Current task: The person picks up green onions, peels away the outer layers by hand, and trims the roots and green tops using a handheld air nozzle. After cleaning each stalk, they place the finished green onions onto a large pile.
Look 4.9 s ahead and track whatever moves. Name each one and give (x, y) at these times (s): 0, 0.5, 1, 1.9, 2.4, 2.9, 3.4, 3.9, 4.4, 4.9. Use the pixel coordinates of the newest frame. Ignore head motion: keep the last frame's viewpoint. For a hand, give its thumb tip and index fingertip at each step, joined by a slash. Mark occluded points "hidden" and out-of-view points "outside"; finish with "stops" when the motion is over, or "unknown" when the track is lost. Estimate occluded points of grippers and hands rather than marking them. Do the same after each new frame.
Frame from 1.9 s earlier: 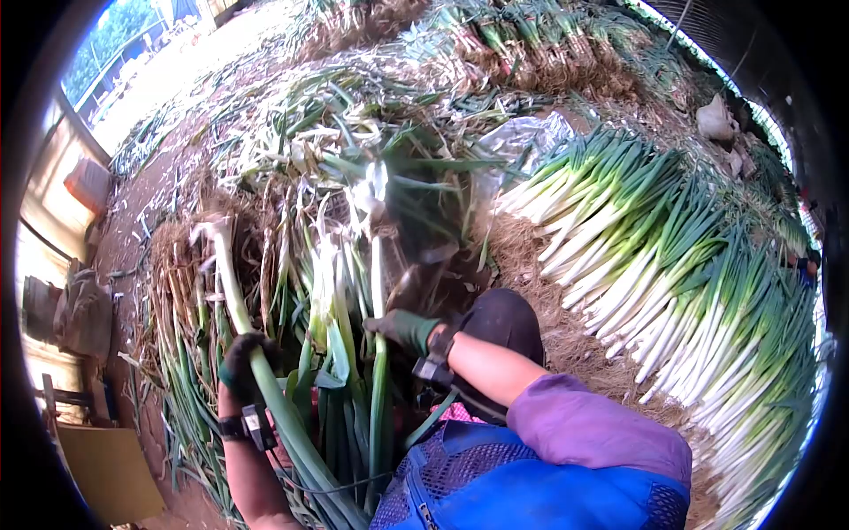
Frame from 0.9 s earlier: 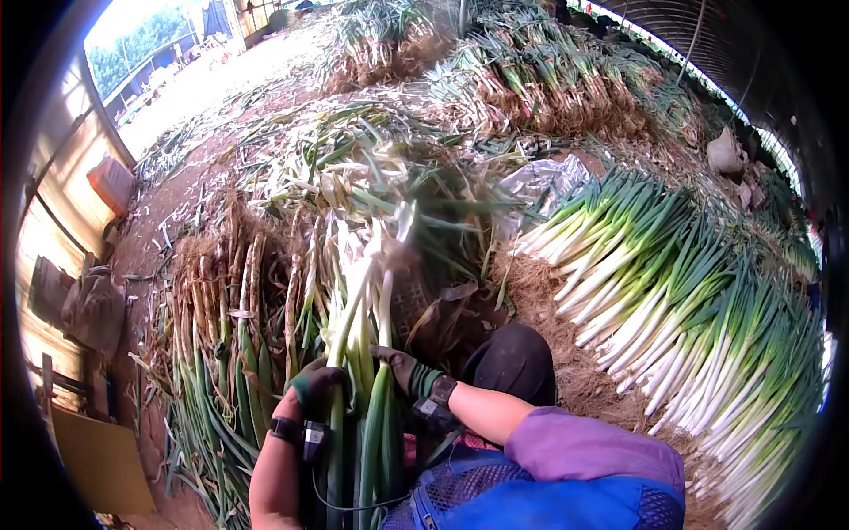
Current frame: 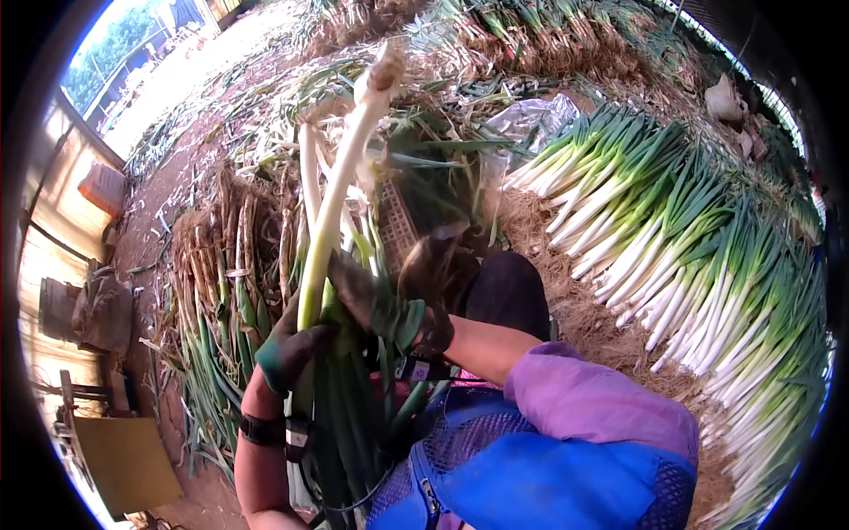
bunch of green onions: (316, 311) (269, 334) (295, 328) (273, 387) (293, 393) (339, 363) (343, 358) (324, 369) (327, 372) (318, 389)
left hand: (325, 332)/(320, 292) (267, 335)/(277, 302) (272, 305)/(289, 300) (289, 411)/(300, 343) (313, 407)/(318, 376) (366, 390)/(337, 365) (365, 378)/(347, 353) (355, 383)/(342, 359) (358, 395)/(343, 366) (344, 406)/(334, 380)
right hand: (328, 276)/(316, 248) (352, 297)/(350, 283) (318, 273)/(308, 278) (316, 154)/(325, 122) (467, 30)/(454, 35) (359, 214)/(365, 195) (386, 132)/(392, 124) (340, 242)/(340, 205) (412, 172)/(399, 156) (439, 112)/(432, 112)

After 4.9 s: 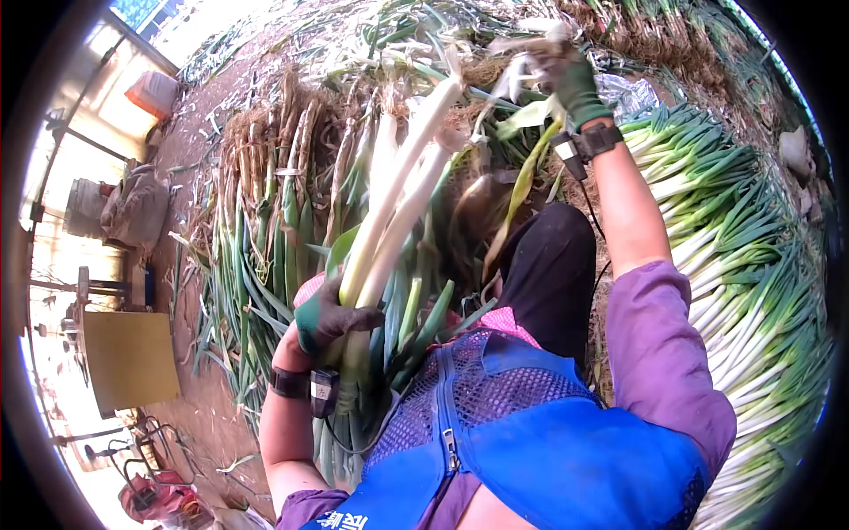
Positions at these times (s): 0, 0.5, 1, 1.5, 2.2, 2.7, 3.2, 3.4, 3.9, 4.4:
bunch of green onions: (358, 294) (291, 295) (54, 316) hidden (311, 138) (494, 254) (594, 128) (735, 141) (703, 213) (672, 208)
left hand: (383, 317)/(376, 289) (310, 314)/(314, 276) unknown
right hand: (540, 51)/(533, 50) (463, 274)/(450, 265) (281, 102)/(259, 100) (370, 278)/(357, 261) (401, 136)/(289, 109) (552, 244)/(552, 238) (669, 165)/(675, 155) (748, 180)/(761, 176) (687, 204)/(683, 212) (669, 202)/(666, 216)

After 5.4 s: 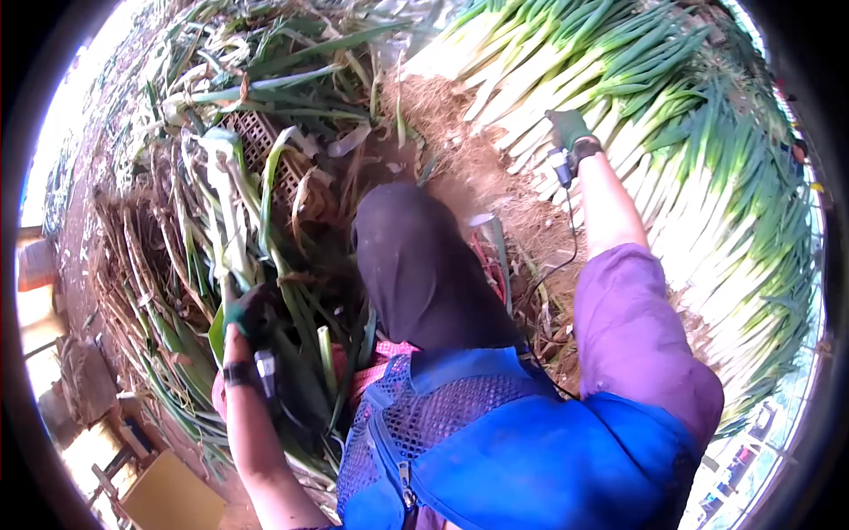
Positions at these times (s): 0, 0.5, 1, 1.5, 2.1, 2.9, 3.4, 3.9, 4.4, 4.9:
bunch of green onions: (568, 106) (606, 87) (575, 53) (575, 53) hidden hidden hidden hidden hidden hidden
pair of green onions: hidden hidden hidden hidden (203, 307) (229, 280) (214, 295) (188, 367) (211, 377) (221, 432)
left hand: (261, 301)/(264, 285) (248, 329)/(250, 315) (245, 290)/(238, 278) (246, 283)/(227, 257) (178, 304)/(183, 291) (237, 274)/(217, 265) (229, 309)/(227, 293) (199, 366)/(204, 347) (221, 368)/(208, 347) (241, 446)/(235, 413)
right hand: (543, 113)/(548, 119) (603, 91)/(620, 89) (580, 61)/(611, 58) (575, 57)/(604, 52) (382, 108)/(381, 112) (279, 318)/(283, 311) (238, 363)/(249, 344) (246, 297)/(233, 314) (193, 334)/(194, 326) (241, 88)/(235, 90)

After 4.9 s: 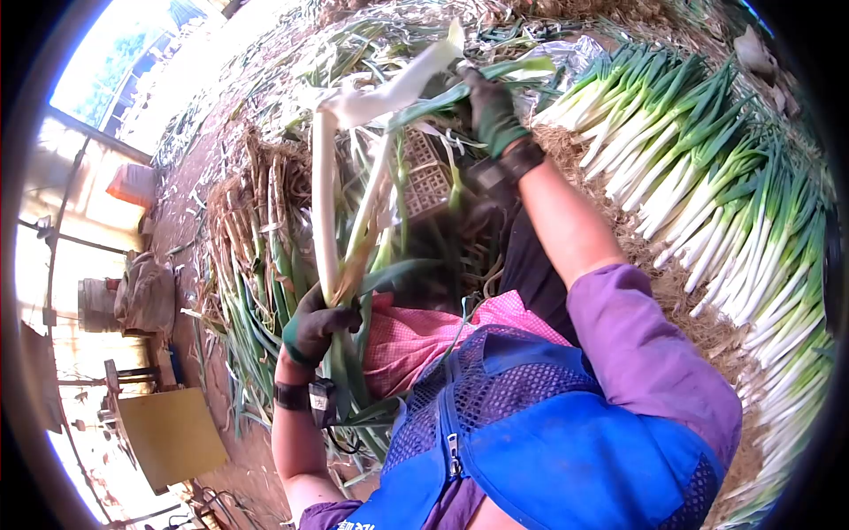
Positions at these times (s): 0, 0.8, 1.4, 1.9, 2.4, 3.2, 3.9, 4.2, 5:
pair of green onions: (338, 294) (341, 322) (343, 301) (329, 284) (315, 275) (338, 261) (489, 217) (604, 67) (648, 151)
left hand: (353, 310)/(360, 287) (355, 347)/(359, 320) (342, 311)/(361, 293) (343, 277)/(359, 276) (315, 252)/(334, 242) (343, 246)/(351, 238) (453, 276)/(457, 253) (385, 254)/(383, 242) (437, 242)/(435, 242)
right hand: (455, 76)/(446, 78) (458, 48)/(460, 50) (382, 154)/(371, 148) (462, 62)/(448, 66) (383, 220)/(388, 224) (424, 229)/(416, 214) (509, 98)/(511, 90) (730, 54)/(740, 41) (641, 169)/(649, 181)

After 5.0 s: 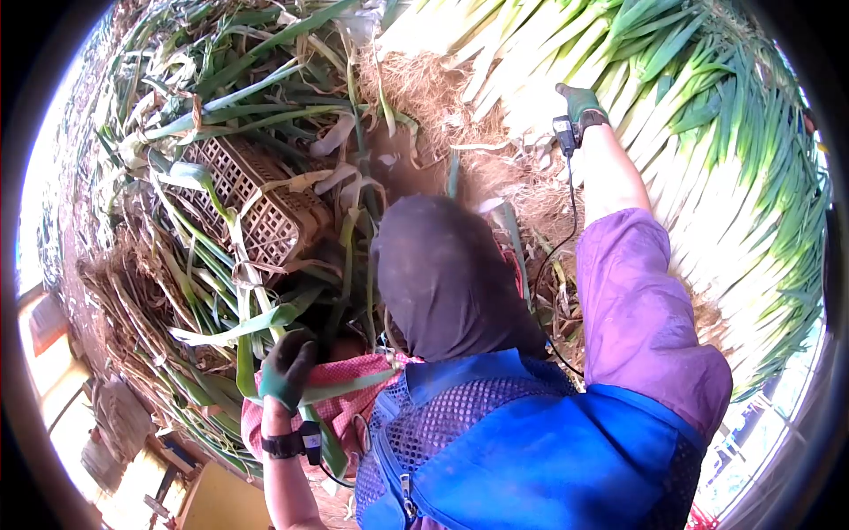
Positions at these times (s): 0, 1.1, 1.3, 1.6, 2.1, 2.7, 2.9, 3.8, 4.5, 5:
pair of green onions: (577, 79) (601, 116) (601, 116) (601, 116) (601, 116) hidden hidden hidden hidden hidden
handheld air nozzle with hose: hidden hidden hidden hidden (370, 327) (224, 350) (230, 360) (272, 307) (280, 347) (309, 349)
single green onion: hidden hidden hidden hidden hidden hidden hidden (213, 343) (114, 501) (283, 324)
left hand: (311, 347)/(309, 337) (366, 355)/(355, 339) (372, 334)/(367, 333) (393, 335)/(403, 326) (375, 327)/(375, 321) (354, 456)/(336, 434) (363, 461)/(350, 436) (225, 340)/(223, 335) (118, 493)/(109, 484) (301, 353)/(296, 342)
right hand: (557, 84)/(568, 95) (538, 149)/(537, 145) (509, 180)/(516, 167) (528, 153)/(537, 144) (513, 278)/(514, 273) (256, 343)/(236, 321) (254, 384)/(258, 375) (298, 335)/(281, 281) (296, 383)/(306, 355) (323, 373)/(328, 349)

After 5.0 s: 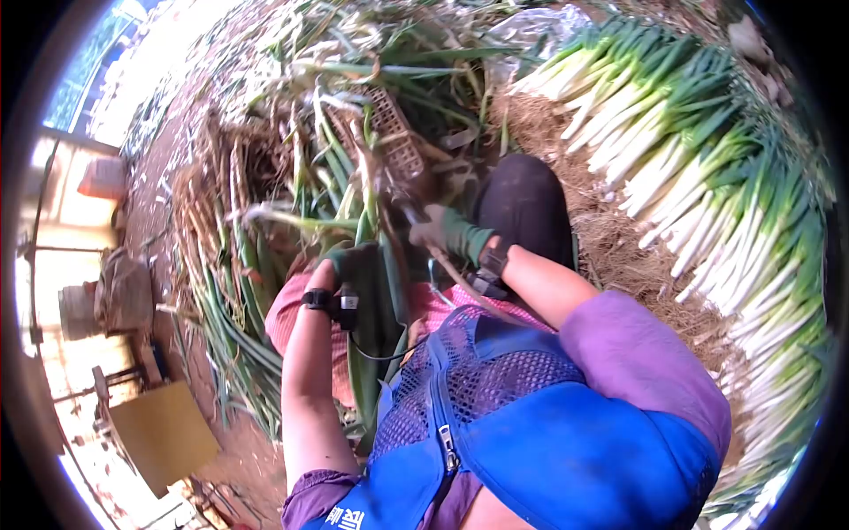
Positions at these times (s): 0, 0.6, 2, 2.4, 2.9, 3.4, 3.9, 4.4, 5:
handheld air nozzle with hose: (411, 216) (410, 250) (405, 215) (397, 182) (384, 167) (350, 182) (367, 181) (372, 195) (341, 168)
single green onion: (367, 238) (364, 235) (366, 238) (369, 252) (360, 219) stops
single green onion: hidden hidden hidden hidden hidden (305, 196) (347, 193) stops
left hand: (372, 263)/(372, 254) (360, 240)/(367, 248) (374, 249)/(375, 246) (377, 265)/(377, 262) (332, 236)/(340, 245) (323, 217)/(318, 218) (349, 197)/(351, 199) (353, 198)/(356, 197) (355, 208)/(351, 207)
right hand: (413, 237)/(422, 230) (432, 288)/(433, 267) (422, 247)/(429, 232) (395, 198)/(410, 188) (386, 187)/(401, 172) (363, 202)/(364, 184) (379, 198)/(382, 179) (389, 215)/(387, 187) (353, 182)/(357, 165)

